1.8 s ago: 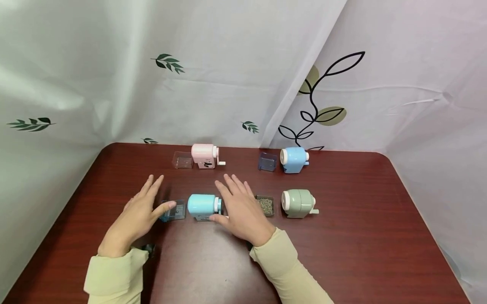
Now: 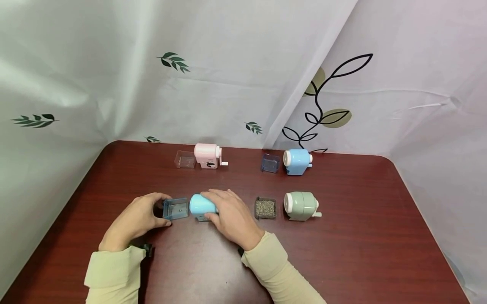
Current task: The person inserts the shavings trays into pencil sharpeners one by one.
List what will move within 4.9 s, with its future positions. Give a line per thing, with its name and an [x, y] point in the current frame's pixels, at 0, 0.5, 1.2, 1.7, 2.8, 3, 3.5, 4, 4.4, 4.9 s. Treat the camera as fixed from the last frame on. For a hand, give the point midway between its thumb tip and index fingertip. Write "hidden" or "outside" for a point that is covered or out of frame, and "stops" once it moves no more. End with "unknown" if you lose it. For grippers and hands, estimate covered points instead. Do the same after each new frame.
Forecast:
translucent teal shavings tray: [176, 209] [179, 210] [185, 211] [187, 211] [190, 212] [190, 212] [190, 212] [190, 212] [191, 213] hidden
left hand: [165, 214] [169, 214] [177, 214] [181, 212] [187, 213] [188, 212] [189, 211] [190, 212] [193, 213] [196, 213]

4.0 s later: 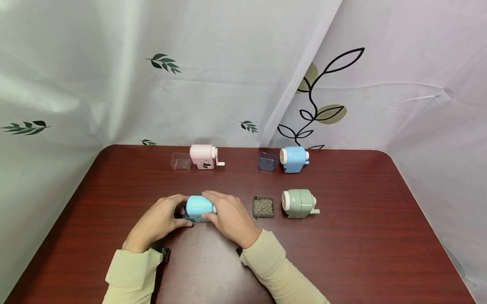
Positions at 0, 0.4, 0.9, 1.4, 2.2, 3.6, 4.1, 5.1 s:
left hand: [187, 214] [190, 215] [193, 215] [193, 216] [193, 215] [222, 197] [255, 203] [255, 208]
right hand: [196, 206] [196, 206] [196, 206] [196, 206] [196, 206] [266, 191] [288, 198] [292, 203]

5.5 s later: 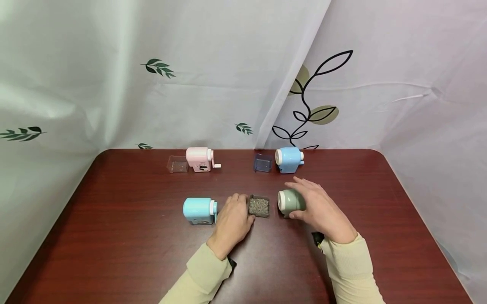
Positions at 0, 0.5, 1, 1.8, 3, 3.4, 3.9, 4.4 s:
smoky tray filled with shavings: [259, 206] [259, 206] [259, 207] [263, 208] [272, 208] stops
left hand: [248, 210] [250, 207] [250, 206] [256, 210] [266, 211] stops

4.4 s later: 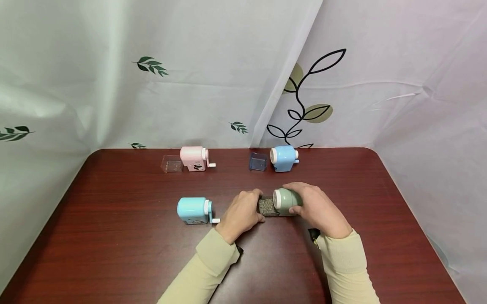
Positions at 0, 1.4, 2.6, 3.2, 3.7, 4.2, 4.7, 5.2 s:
left hand: [261, 210] [269, 209] [273, 208] stops

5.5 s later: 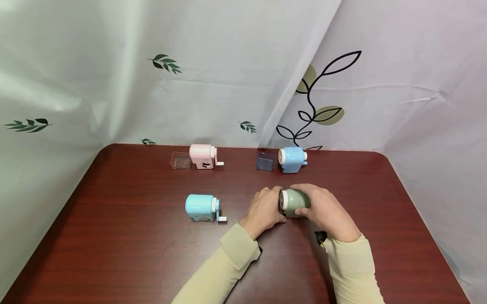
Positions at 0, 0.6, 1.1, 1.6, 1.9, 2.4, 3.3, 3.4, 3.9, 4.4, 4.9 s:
left hand: [282, 207] [260, 179] [204, 147] [176, 145] [163, 145] [151, 158] [168, 159] [169, 160] [172, 161] stops
right hand: [292, 201] [285, 188] [244, 159] [210, 145] [199, 143] [195, 151] stops

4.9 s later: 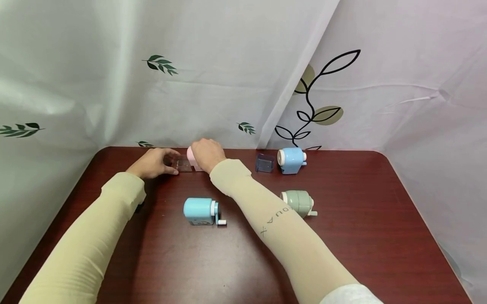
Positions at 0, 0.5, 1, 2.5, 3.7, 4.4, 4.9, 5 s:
left hand: [172, 164] [176, 164] [178, 162] [182, 162] [184, 163] stops

